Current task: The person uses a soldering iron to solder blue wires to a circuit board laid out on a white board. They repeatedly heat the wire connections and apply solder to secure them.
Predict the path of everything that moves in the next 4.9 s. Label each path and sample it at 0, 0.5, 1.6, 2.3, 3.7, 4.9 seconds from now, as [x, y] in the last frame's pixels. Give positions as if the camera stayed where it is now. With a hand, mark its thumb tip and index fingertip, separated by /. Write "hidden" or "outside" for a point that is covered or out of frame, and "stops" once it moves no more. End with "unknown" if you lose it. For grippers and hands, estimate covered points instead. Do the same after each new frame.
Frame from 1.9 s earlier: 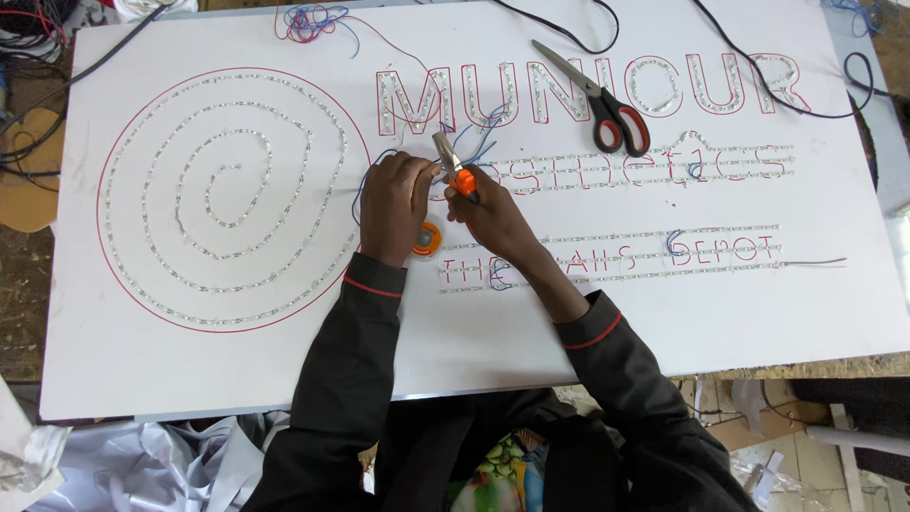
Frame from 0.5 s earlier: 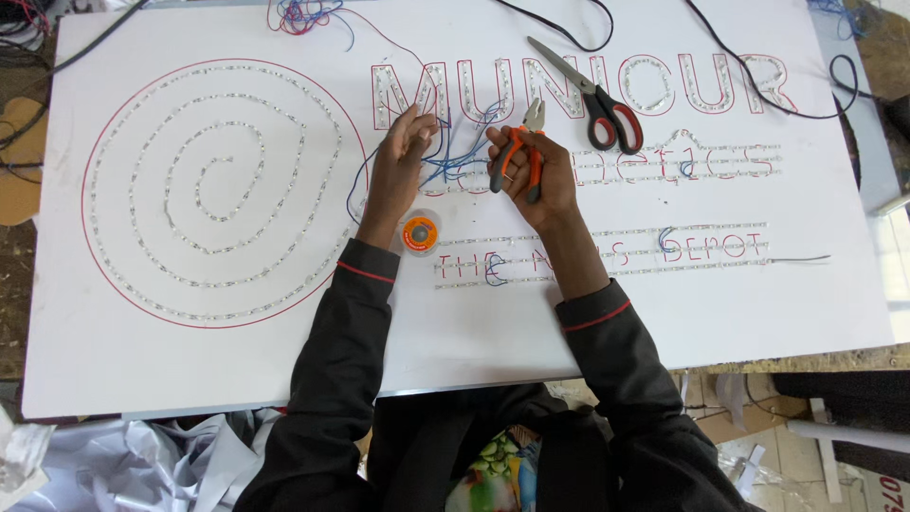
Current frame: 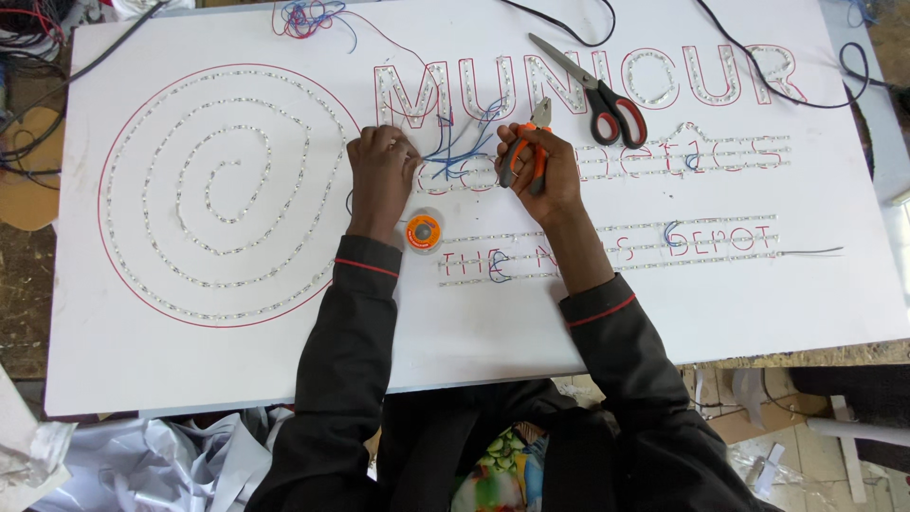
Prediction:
orange-handled pliers: [530, 142] [525, 144] [510, 144] [491, 148] [488, 142] [459, 160]
short blue wire: [364, 171] [368, 168] [381, 186] [354, 221] [368, 147] [408, 126]
left hand: [419, 156]/[417, 158] [436, 154]/[430, 162] [439, 157]/[446, 165] [426, 154]/[442, 152] [384, 150]/[392, 136] [402, 142]/[404, 140]
right hand: [521, 131]/[512, 126] [514, 138]/[506, 131] [489, 145]/[489, 136] [464, 158]/[462, 149] [470, 167]/[465, 136] [452, 173]/[456, 174]

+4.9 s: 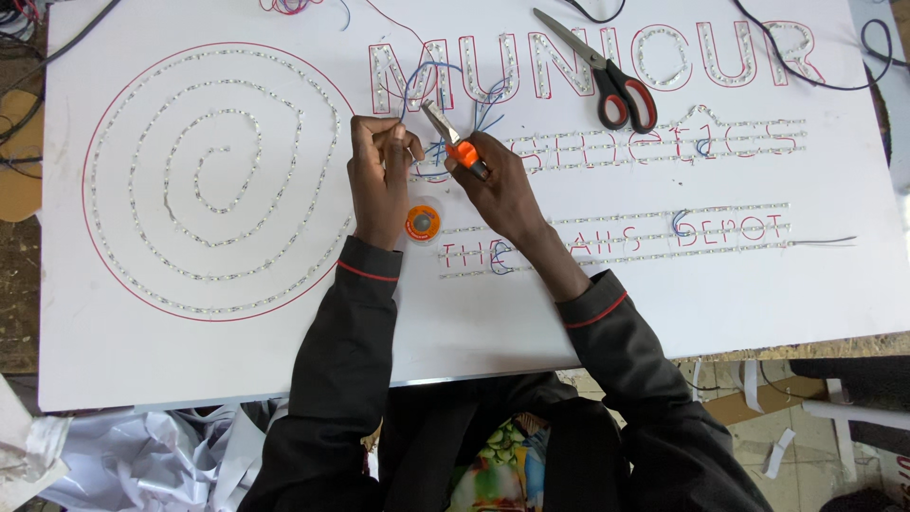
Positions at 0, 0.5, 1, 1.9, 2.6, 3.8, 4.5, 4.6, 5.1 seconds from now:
short blue wire: [404, 111] [418, 143] [415, 149] [367, 203] [356, 213] [353, 203] [410, 150] [368, 117] [379, 140]
left hand: [397, 129]/[400, 125] [423, 139]/[424, 134] [426, 143]/[430, 136] [432, 148]/[447, 167] [435, 147]/[435, 144] [435, 144]/[440, 140] [433, 141]/[435, 147] [418, 139]/[419, 147] [369, 116]/[367, 107]
right hand: [451, 160]/[456, 161] [453, 164]/[453, 154] [457, 162]/[458, 152] [452, 167]/[458, 172] [455, 170]/[460, 157] [447, 166]/[456, 155] [451, 163]/[458, 155] [447, 169]/[451, 167] [464, 137]/[428, 156]

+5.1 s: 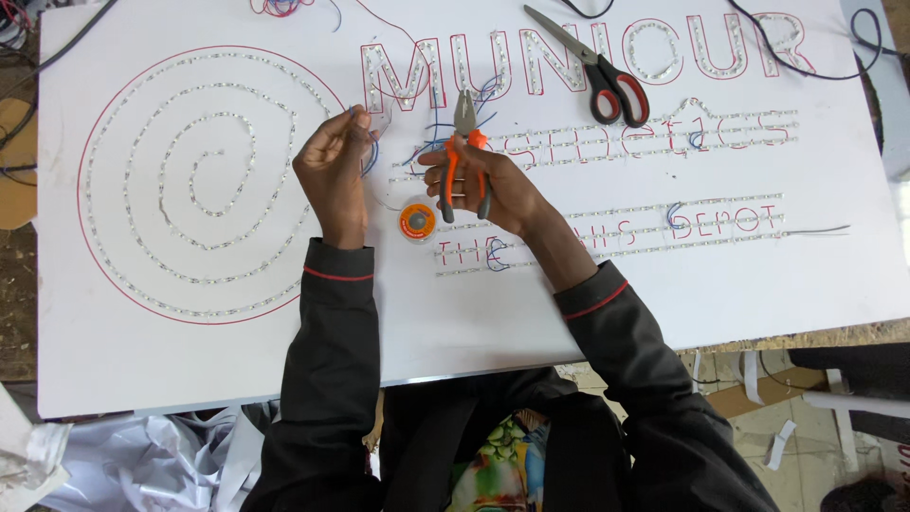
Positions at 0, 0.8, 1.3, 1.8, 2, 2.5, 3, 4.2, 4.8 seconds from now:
orange-handled pliers: [465, 149] [500, 132] [471, 149] [460, 161] [461, 167] [447, 166] [445, 163] [454, 158] [445, 163]
short blue wire: [373, 142] [425, 150] [368, 107] [402, 118] [418, 144] [416, 153] [414, 154] [425, 148] [414, 143]
left hand: [362, 119]/[360, 110] [427, 155]/[430, 154] [366, 131]/[388, 123] [392, 133]/[413, 144] [417, 145]/[429, 158] [423, 157]/[428, 175] [420, 155]/[422, 178] [430, 156]/[433, 152] [419, 147]/[418, 151]
right hand: [457, 137]/[422, 157] [478, 127]/[472, 130] [480, 186]/[428, 158] [452, 187]/[435, 187] [451, 190]/[444, 190] [445, 190]/[446, 190] [444, 182]/[445, 177] [454, 172]/[454, 155] [438, 179]/[437, 172]

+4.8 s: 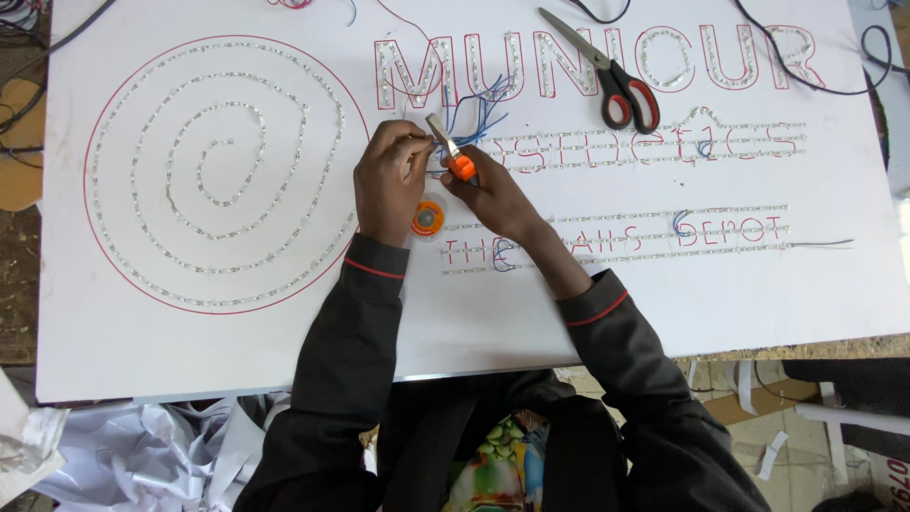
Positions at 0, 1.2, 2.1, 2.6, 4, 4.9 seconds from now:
orange-handled pliers: [456, 159] [488, 154] [450, 126] [444, 154] [480, 24] [465, 117]
short blue wire: [427, 138] [338, 114] [325, 64] [344, 92] [370, 78] [380, 85]
left hand: [431, 143]/[430, 146] [330, 104]/[359, 86] [311, 65]/[343, 84] [332, 98]/[359, 93] [361, 81]/[388, 92] [383, 98]/[388, 97]
right hand: [448, 175]/[447, 168] [477, 148]/[449, 169] [429, 150]/[433, 162] [430, 174]/[436, 179] [439, 36]/[493, 28] [449, 122]/[465, 131]

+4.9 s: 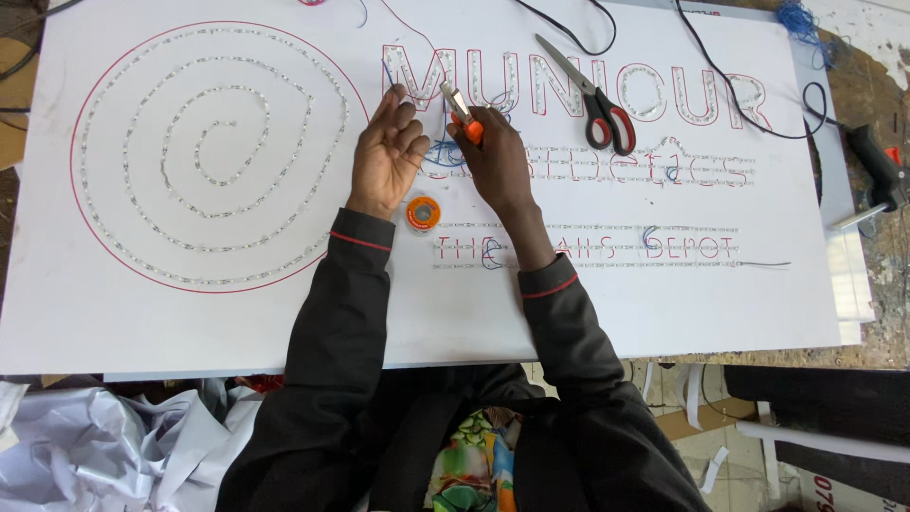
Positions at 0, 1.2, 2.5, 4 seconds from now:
orange-handled pliers: [468, 124] [467, 126] [518, 34] [427, 150]
short blue wire: [392, 85] [439, 127] [336, 104] [412, 152]
left hand: [395, 97]/[399, 97] [447, 133]/[473, 121] [341, 101]/[365, 93] [409, 155]/[420, 176]
right hand: [453, 126]/[467, 137] [454, 138]/[461, 143] [499, 22]/[514, 47] [419, 157]/[430, 147]

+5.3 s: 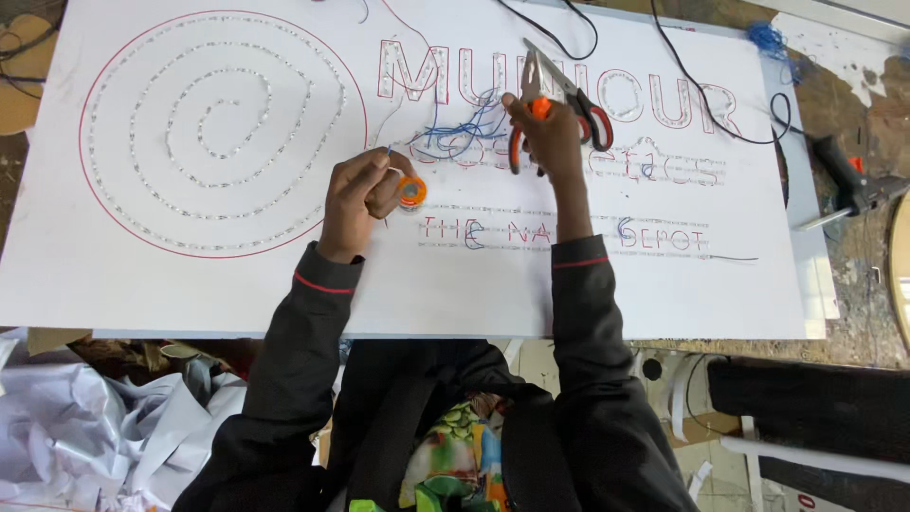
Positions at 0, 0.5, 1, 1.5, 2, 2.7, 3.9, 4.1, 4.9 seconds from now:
orange-handled pliers: [533, 108] [537, 124] [515, 126] [486, 126] [486, 129] [463, 140] [467, 106] [456, 114] [442, 123]
short blue wire: [387, 168] [313, 156] [331, 158] stops
short blue wire: hidden hidden [431, 128] [422, 82] [434, 108] [411, 92] [404, 104] [418, 108] [408, 122]
left hand: [386, 156]/[414, 178] [342, 143]/[344, 141] [434, 124]/[427, 127] [439, 94]/[437, 83] [459, 105]/[454, 102] [414, 99]/[446, 77] [394, 91]/[417, 97] [412, 95]/[431, 106] [426, 113]/[434, 122]
right hand: [505, 98]/[520, 132] [532, 104]/[515, 122] [501, 120]/[493, 127] [471, 126]/[478, 124] [471, 131]/[478, 122] [453, 142]/[466, 145] [454, 111]/[464, 117] [451, 122]/[454, 112] [439, 132]/[446, 125]

